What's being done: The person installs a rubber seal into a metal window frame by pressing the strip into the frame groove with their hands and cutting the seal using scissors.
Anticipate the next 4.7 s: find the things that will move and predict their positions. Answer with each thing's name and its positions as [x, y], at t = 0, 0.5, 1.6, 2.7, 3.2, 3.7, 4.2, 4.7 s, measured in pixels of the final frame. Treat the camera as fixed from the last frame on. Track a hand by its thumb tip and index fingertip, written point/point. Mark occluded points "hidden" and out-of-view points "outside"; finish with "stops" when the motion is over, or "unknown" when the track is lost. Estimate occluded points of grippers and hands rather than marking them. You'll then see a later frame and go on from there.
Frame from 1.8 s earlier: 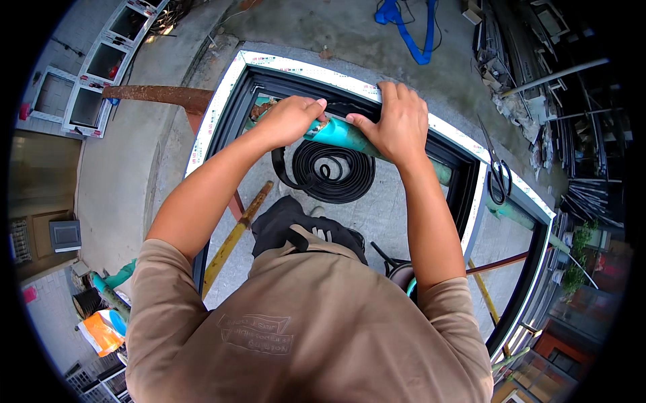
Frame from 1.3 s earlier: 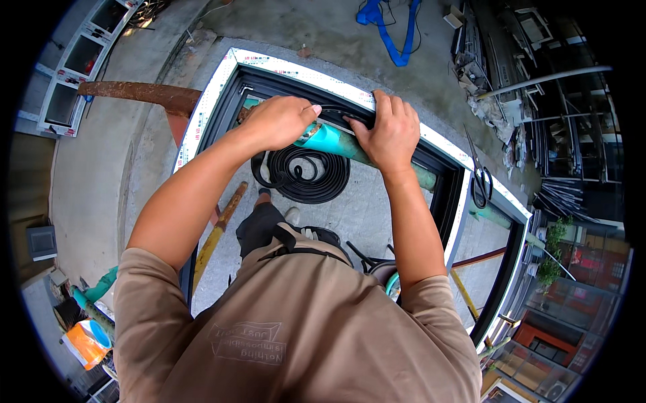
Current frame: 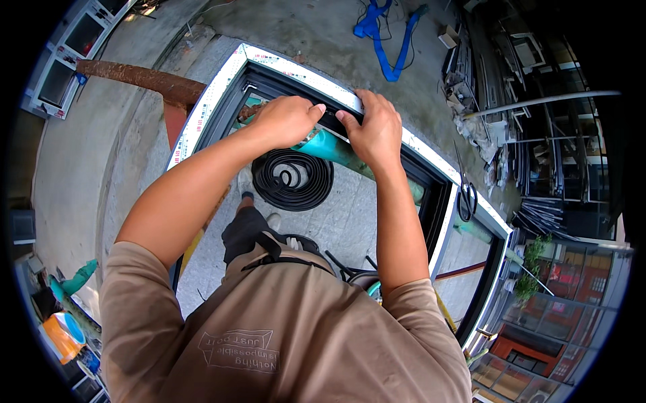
black rubber seal strip: [330, 117] [326, 119] [304, 111] [273, 131] [267, 110] [275, 94] stops
left hand: [323, 107]/[304, 125] [325, 106]/[304, 124] [308, 123]/[289, 112] [261, 157]/[266, 168] [250, 123]/[241, 143] [262, 106]/[253, 107] stops
right hand: [342, 115]/[358, 95] [331, 120]/[358, 94] [323, 113]/[344, 99] [320, 112]/[341, 96] [317, 113]/[343, 98] [315, 112]/[345, 97] [315, 106]/[347, 96] [304, 105]/[323, 73]

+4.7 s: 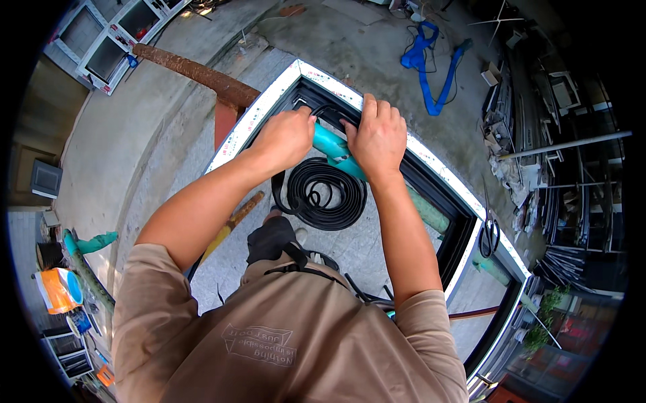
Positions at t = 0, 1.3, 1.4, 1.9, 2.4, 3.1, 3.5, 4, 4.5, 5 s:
black rubber seal strip: [322, 111] [323, 108] [323, 108] [322, 105] [326, 110] [329, 110] [331, 112] [324, 109] [324, 106] [301, 134]
left hand: [312, 118]/[304, 121] [317, 102]/[310, 112] [317, 102]/[310, 111] [318, 101]/[310, 110] [319, 101]/[311, 110] [315, 100]/[306, 107] [315, 100]/[306, 107] [316, 100]/[308, 108] [319, 109]/[311, 115] [299, 164]/[286, 149]
right hand: [347, 125]/[367, 97] [330, 110]/[353, 98] [330, 108]/[354, 98] [327, 109]/[352, 92] [335, 115]/[351, 85] [365, 137]/[380, 102] [363, 134]/[380, 104] [330, 118]/[346, 76] [330, 113]/[338, 74] [331, 111]/[336, 72]

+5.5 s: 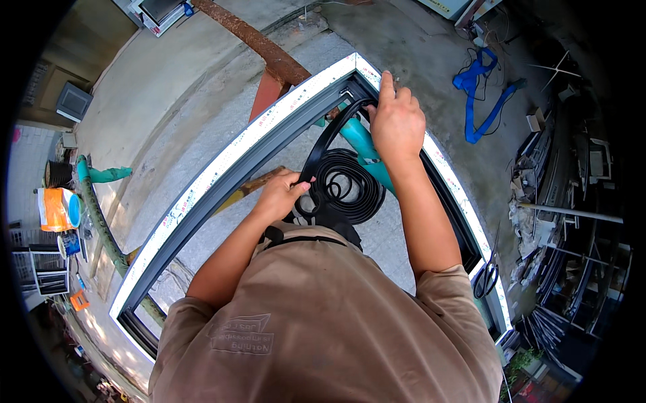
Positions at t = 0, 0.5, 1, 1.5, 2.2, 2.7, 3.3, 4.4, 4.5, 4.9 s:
black rubber seal strip: [323, 143] [312, 136] [317, 126] [317, 118] [322, 116] [325, 114] [324, 110] [317, 108] [316, 105] [324, 101]
left hand: [308, 187]/[308, 180] [288, 159]/[303, 178] [311, 161]/[295, 169] [312, 149]/[303, 127] [320, 146]/[315, 150] [321, 142]/[323, 147] [316, 140]/[319, 142] [321, 141]/[306, 109] [318, 135]/[304, 100] [328, 125]/[316, 98]
right hand: [372, 111]/[389, 75] [370, 109]/[390, 77] [368, 107]/[389, 76] [370, 98]/[390, 79] [366, 104]/[388, 81] [358, 98]/[379, 74] [353, 99]/[377, 74] [349, 92]/[374, 72] [347, 91]/[371, 72] [344, 91]/[369, 70]

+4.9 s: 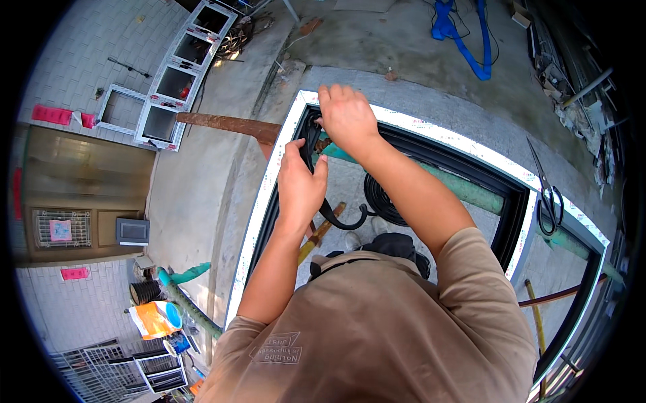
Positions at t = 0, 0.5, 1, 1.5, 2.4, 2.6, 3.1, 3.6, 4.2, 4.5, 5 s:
black rubber seal strip: [309, 141] [306, 141] [314, 145] [320, 163] [317, 169] [317, 169] [317, 180] [315, 169] [326, 173] [326, 183] [323, 194]
left hand: [320, 158]/[301, 143] [308, 159]/[296, 143] [319, 159]/[306, 146] [309, 126]/[296, 115] [308, 127]/[298, 122] [309, 127]/[298, 122] [309, 126]/[298, 122] [308, 127]/[299, 123] [315, 134]/[305, 128] [321, 142]/[312, 142] [320, 154]/[315, 158]
right hand: [322, 122]/[326, 93] [321, 167]/[325, 166] [316, 171]/[314, 182] [311, 171]/[308, 176] [306, 174]/[307, 183] [305, 175]/[305, 183] [300, 168]/[297, 168] [299, 165]/[296, 155] [315, 175]/[313, 167] [314, 187]/[313, 176] [318, 207]/[321, 190]

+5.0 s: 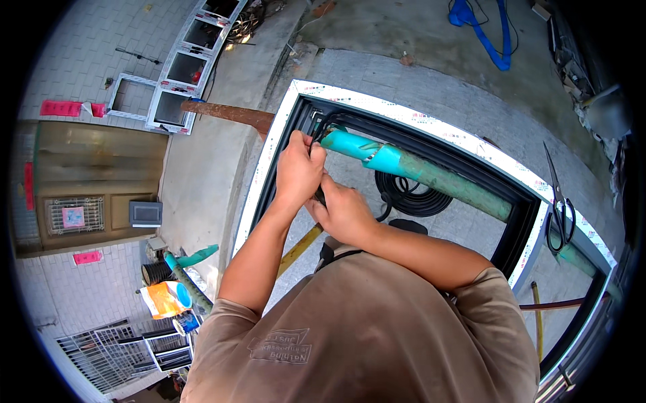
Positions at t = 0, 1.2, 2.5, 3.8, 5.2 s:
black rubber seal strip: [319, 186] [332, 139] [332, 148] [332, 150] [332, 170]
large black scissors: [558, 201] [570, 212] [358, 215] [357, 217] [392, 217]
left hand: [317, 145]/[312, 149] [325, 154]/[319, 151] [331, 162]/[327, 157] [330, 161]/[328, 156] [321, 189]/[330, 165]
right hand: [313, 201]/[318, 183] [571, 236]/[579, 226] [342, 233]/[359, 235] [339, 235]/[362, 235] [387, 237]/[409, 241]

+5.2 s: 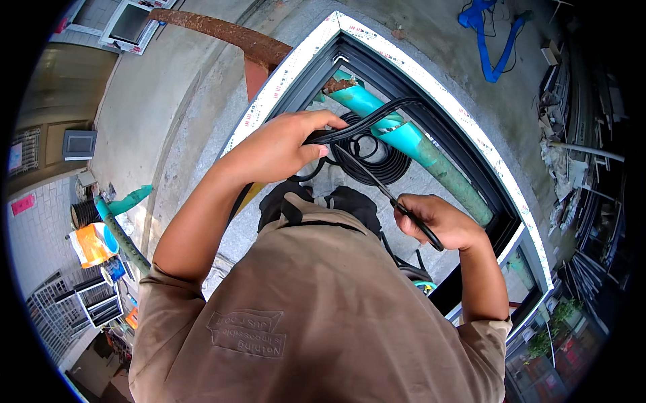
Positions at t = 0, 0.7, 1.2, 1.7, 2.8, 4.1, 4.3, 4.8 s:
black rubber seal strip: [343, 132] [347, 136] [345, 137] [346, 138] [347, 130] [338, 82] [344, 71] [346, 72]
large black scissors: [390, 197] [394, 186] [398, 188] [399, 192] [397, 146] [524, 234] stops
left hand: [325, 151]/[341, 124] [328, 154]/[345, 129] [329, 155]/[348, 132] [332, 158]/[351, 136] [332, 154]/[342, 133] [336, 100]/[334, 84] [347, 80]/[342, 72] [346, 84]/[345, 75]
right hand: [392, 222]/[403, 227] [402, 212]/[415, 212] [398, 216]/[419, 213] [397, 222]/[420, 218] [353, 179]/[376, 176] [452, 147]/[472, 111] [395, 97]/[404, 49] [403, 94]/[423, 67]

